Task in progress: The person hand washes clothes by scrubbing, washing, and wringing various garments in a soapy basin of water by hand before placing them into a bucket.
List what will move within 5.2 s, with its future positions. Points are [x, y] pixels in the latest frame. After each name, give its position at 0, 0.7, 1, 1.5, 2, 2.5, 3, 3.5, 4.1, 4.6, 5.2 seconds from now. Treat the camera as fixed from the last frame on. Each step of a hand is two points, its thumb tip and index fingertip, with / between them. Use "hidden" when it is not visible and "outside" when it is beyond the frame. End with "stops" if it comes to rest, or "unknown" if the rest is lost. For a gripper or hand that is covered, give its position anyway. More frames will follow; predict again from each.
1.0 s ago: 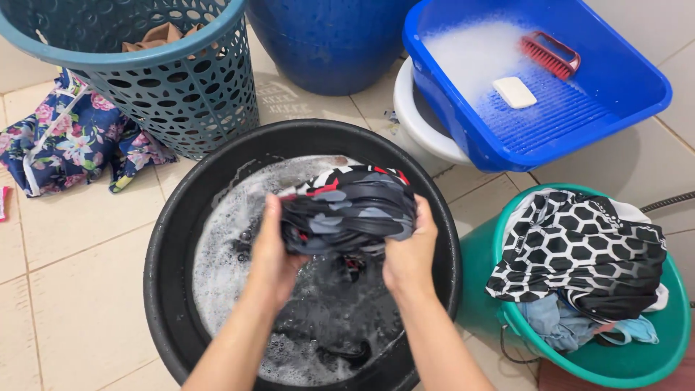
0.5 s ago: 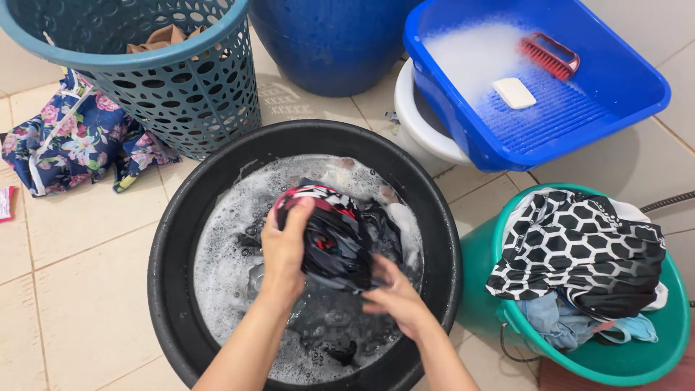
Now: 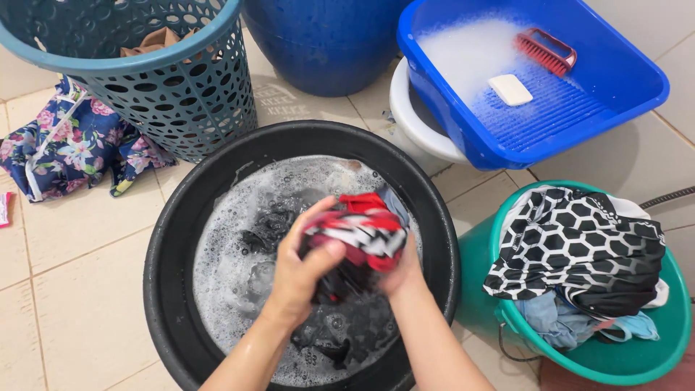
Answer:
black, grey and red patterned garment: [354, 244] [358, 264] [377, 278] [596, 247] [565, 231] [567, 239] stops
black garment with white swoosh logo: hidden hidden hidden [379, 248] [379, 248] [379, 248] [379, 248] [327, 257] [303, 266] [329, 244] [320, 246]
left hand: [352, 255]/[336, 206] [362, 194]/[373, 209] [388, 231]/[392, 246] [546, 230]/[509, 201] [534, 255]/[532, 219] [523, 257]/[525, 215] [317, 242]/[308, 229] [290, 237]/[291, 243] [287, 224]/[297, 238] [290, 243]/[275, 233] [267, 214]/[276, 225]
right hand: [383, 214]/[362, 212] [366, 290]/[382, 281] [392, 297]/[413, 289] [667, 219]/outside [575, 228]/[605, 210] [572, 226]/[595, 204] [383, 235]/[403, 215] [331, 238]/[343, 242] [279, 248]/[305, 237] [359, 265]/[357, 246] [331, 229]/[320, 214]

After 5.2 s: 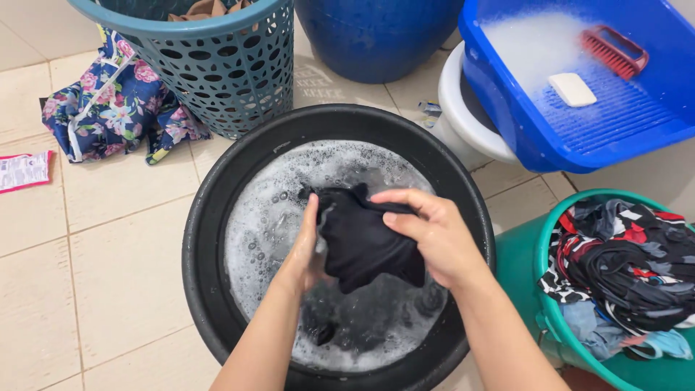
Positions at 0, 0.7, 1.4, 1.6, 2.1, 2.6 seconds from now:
black garment with white swoosh logo: [364, 239] [380, 251] [390, 259] [397, 265] [502, 241] [612, 247]
left hand: [314, 200]/[317, 211] [375, 213]/[378, 215] [439, 210]/[433, 222] [432, 245]/[427, 234] [491, 191]/[494, 206] [619, 211]/[538, 217]
right hand: [387, 224]/[375, 207] [429, 217]/[381, 215] [364, 353]/[403, 360] [369, 363]/[381, 350] [596, 221]/[583, 231] outside

